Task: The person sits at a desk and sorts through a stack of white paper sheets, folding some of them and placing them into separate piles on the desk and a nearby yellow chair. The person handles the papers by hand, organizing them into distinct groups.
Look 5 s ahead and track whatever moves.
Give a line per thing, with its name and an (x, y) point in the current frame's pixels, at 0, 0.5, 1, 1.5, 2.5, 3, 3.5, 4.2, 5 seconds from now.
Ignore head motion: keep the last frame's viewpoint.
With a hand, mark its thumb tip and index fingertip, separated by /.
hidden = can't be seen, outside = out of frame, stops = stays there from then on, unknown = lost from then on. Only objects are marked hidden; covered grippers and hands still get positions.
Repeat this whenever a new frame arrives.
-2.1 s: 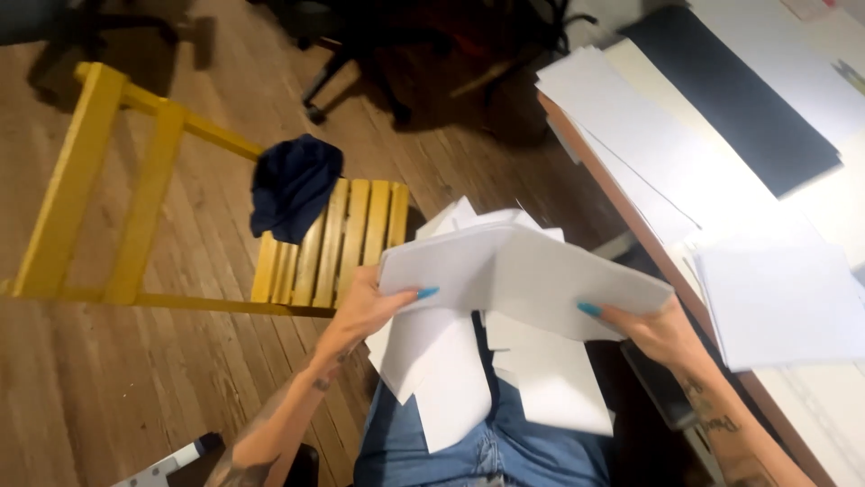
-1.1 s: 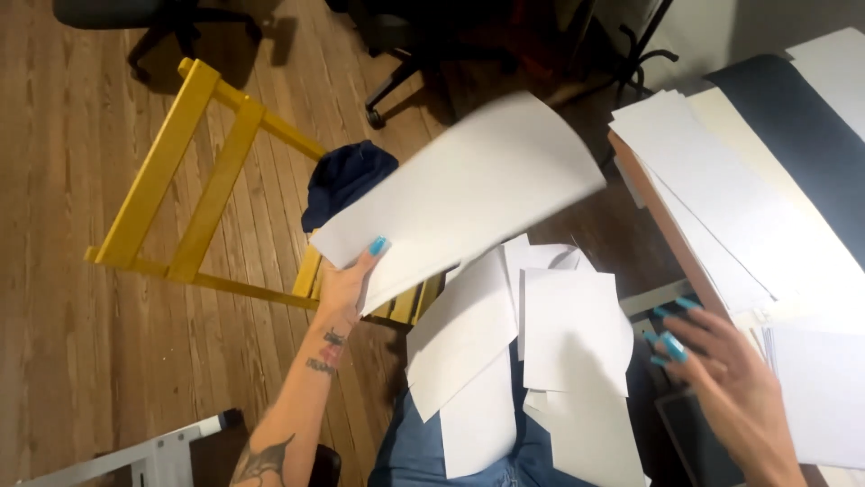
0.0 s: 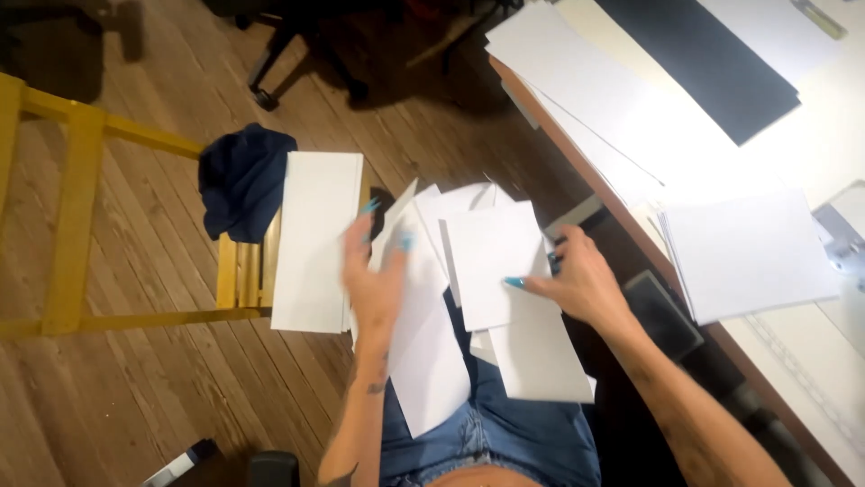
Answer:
square white paper sheet: (497, 264) (535, 254) (739, 260) (733, 250) stops
long white paper strip: (541, 358) (541, 358) (541, 358) (524, 319) (310, 238) (314, 136) (601, 60) (613, 102) (613, 102)
left hand: (407, 249)/(367, 217) (464, 262)/(467, 224) (498, 262)/(473, 204) (491, 261)/(498, 261) (305, 292)/(300, 298) (333, 168)/(320, 167) outside (524, 241)/(485, 201) (453, 366)/(456, 354)
right hand: (522, 285)/(559, 238) (580, 262)/(577, 266) (761, 285)/(783, 316) (530, 368)/(553, 295) (529, 378)/(526, 308) (578, 301)/(610, 222) (705, 159)/(694, 145) (563, 283)/(582, 254) (506, 349)/(496, 330)

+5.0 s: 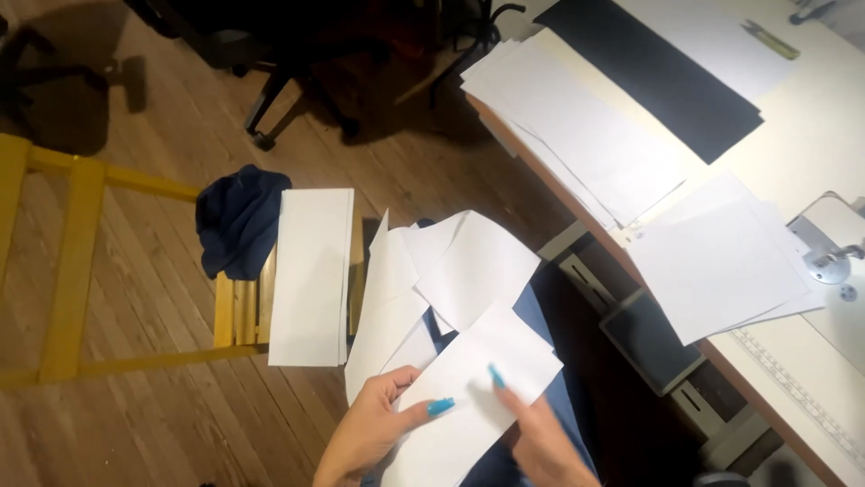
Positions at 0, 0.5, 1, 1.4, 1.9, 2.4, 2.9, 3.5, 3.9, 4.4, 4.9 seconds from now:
long white paper strip: (466, 399) (483, 343) (589, 99) (584, 129) stops
square white paper sheet: (480, 271) (480, 271) (480, 271) (480, 271) (485, 269) (589, 367) (711, 431) (659, 448) (577, 382) (829, 328) (723, 318)
square white paper sheet: (426, 250) (426, 250) (426, 250) (426, 250) (426, 250) (492, 300) (474, 333) (483, 320) (524, 354) (735, 296) hidden
left hand: (445, 398)/(449, 385) (370, 332)/(368, 326) (410, 64)/(378, 2) (364, 279)/(352, 243) (371, 320)/(359, 285) (474, 289)/(497, 264) (482, 278)/(488, 276) (459, 265)/(461, 258) (513, 346)/(516, 306) (446, 310)/(456, 297) (339, 297)/(327, 282)
right hand: (500, 378)/(491, 358) (587, 340)/(580, 311) (644, 146)/(657, 154) (547, 275)/(570, 281) (533, 248)/(532, 238) (605, 302)/(594, 294) (759, 329)/(766, 329) (693, 324)/(714, 321) (626, 304)/(640, 319) (792, 280)/(817, 315) (470, 316)/(481, 302)

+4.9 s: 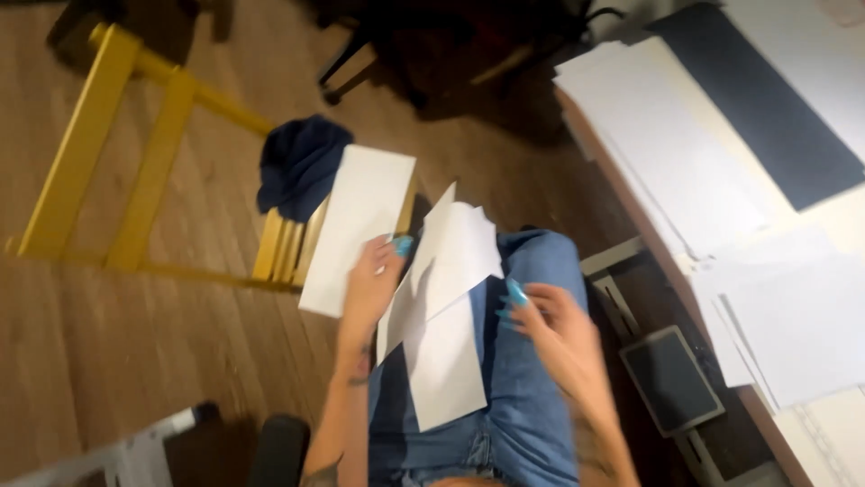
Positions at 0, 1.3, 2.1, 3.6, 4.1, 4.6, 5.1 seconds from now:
square white paper sheet: (462, 254) (686, 210) (813, 332) stops
long white paper strip: (419, 277) (419, 277) (537, 235) (289, 215) (247, 263) (318, 276) (376, 257)
thin bunch of white paper strips: (443, 365) (443, 365) (443, 365) (443, 365) (433, 301) (530, 323) (531, 320)
left hand: (397, 254)/(385, 239) (603, 269)/(615, 240) (504, 221)/(492, 219) (263, 194)/(283, 165) (222, 231)/(232, 201) (301, 242)/(306, 211) (385, 230)/(392, 210)
right hand: (528, 301)/(537, 291) (750, 215)/(830, 160) (572, 249)/(584, 277) (596, 291)/(579, 310) (434, 343)/(486, 311) (608, 354)/(621, 360) (606, 362)/(606, 359)

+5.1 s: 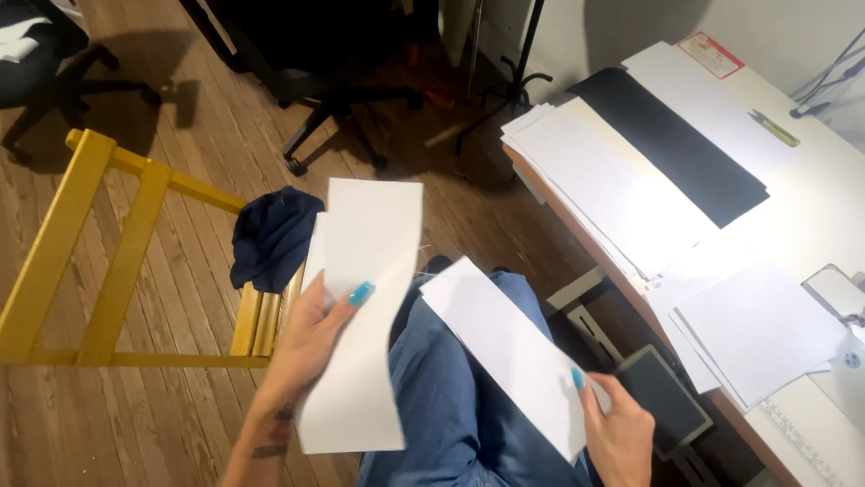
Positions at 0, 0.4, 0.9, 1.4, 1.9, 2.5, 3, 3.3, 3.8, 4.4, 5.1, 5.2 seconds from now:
long white paper strip: (358, 314) (484, 300) (526, 353) (525, 349) (520, 349) (510, 344) (514, 326) (503, 334) (500, 336) (501, 335) (345, 150) (352, 164)
thin bunch of white paper strips: (511, 354) (577, 418) (532, 353) (546, 347) (558, 345) (537, 341) (537, 316) (523, 326) (516, 326) (517, 326) (341, 153) (350, 166)
left hand: (366, 287)/(369, 268) (473, 285)/(467, 270) (471, 319)/(469, 332) (483, 284)/(468, 284) (422, 320)/(415, 305) (429, 311)/(429, 299) (414, 304)/(412, 288) (429, 307)/(429, 302) (423, 308)/(421, 302) (424, 303)/(423, 292) (191, 154)/(155, 128) (203, 160)/(171, 135)
right hand: (585, 384)/(585, 382) (557, 386)/(555, 347) (574, 384)/(593, 377) (579, 394)/(600, 382) (606, 368)/(635, 331) (585, 363)/(588, 346) (599, 354)/(608, 337) (585, 340)/(588, 334) (587, 341)/(591, 331) (585, 341)/(589, 326) (488, 133)/(519, 96) (485, 168)/(505, 138)

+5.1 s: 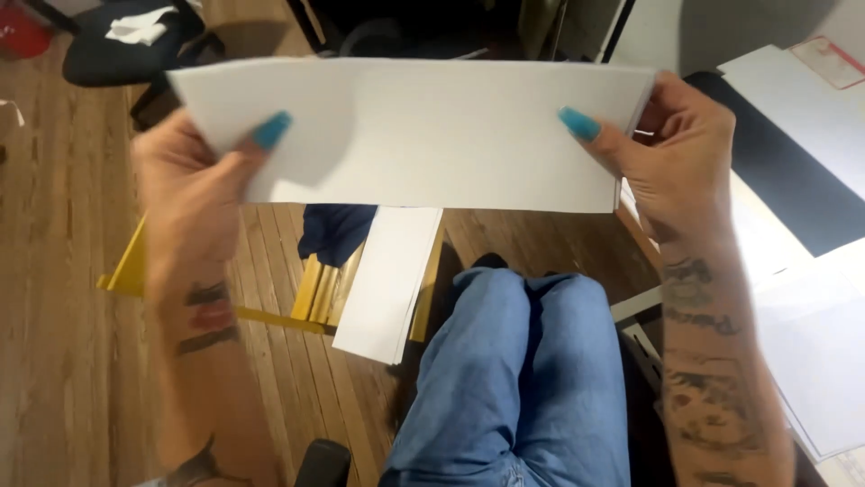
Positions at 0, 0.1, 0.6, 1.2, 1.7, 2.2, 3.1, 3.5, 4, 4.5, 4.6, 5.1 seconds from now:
long white paper strip: (426, 135) (429, 150) (607, 224) (724, 162) (682, 165) (641, 185) hidden hidden hidden hidden hidden hidden
thin bunch of white paper strips: (426, 135) (429, 150) (607, 224) (724, 162) (682, 165) hidden hidden hidden hidden hidden hidden hidden
stack of narrow white paper strips: (659, 209) (659, 209) (659, 209) (659, 209) (675, 168) (650, 181) (750, 149) (799, 121) (774, 123) (751, 155) (763, 142) (751, 156)
left hand: (298, 129)/(274, 105) (306, 136)/(284, 112) (527, 170)/(521, 157) (675, 85)/(668, 70) (636, 117)/(610, 105) (602, 145)/(582, 131) (648, 125)/(659, 112) (685, 89)/(691, 69) (669, 122)/(668, 99) (656, 152)/(656, 131) (655, 136)/(653, 118) (664, 153)/(657, 135)
right hand: (561, 130)/(597, 96) (554, 164)/(577, 137) (702, 268)/(708, 264) (792, 210)/(802, 211) (680, 214)/(749, 166) (643, 247)/(683, 175) (812, 211)/outside (855, 203)/outside (824, 196)/(839, 184) (788, 230)/(800, 222) (807, 232)/(819, 224) (785, 231)/(799, 216)

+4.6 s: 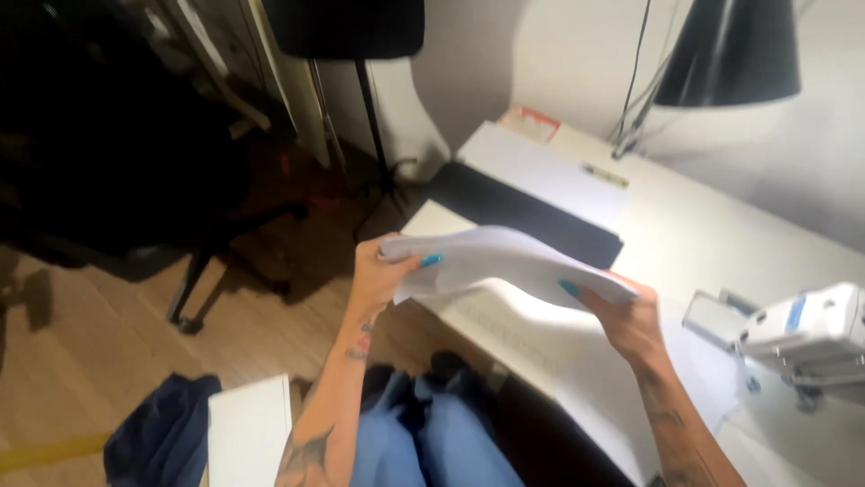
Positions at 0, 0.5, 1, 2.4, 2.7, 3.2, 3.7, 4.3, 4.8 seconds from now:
stack of narrow white paper strips: (503, 264) (496, 293) (501, 284) outside outside outside (173, 461) stops
stack of square white sheets: (622, 390) (622, 390) (622, 390) (622, 390) (622, 390) (622, 390) (622, 390) (650, 402) (619, 414)
left hand: (427, 268)/(416, 254) (441, 284)/(427, 269) (448, 288)/(438, 267) outside outside outside unknown
right hand: (581, 297)/(585, 285) (565, 311)/(567, 294) (569, 308)/(573, 290) outside outside outside outside outside outside

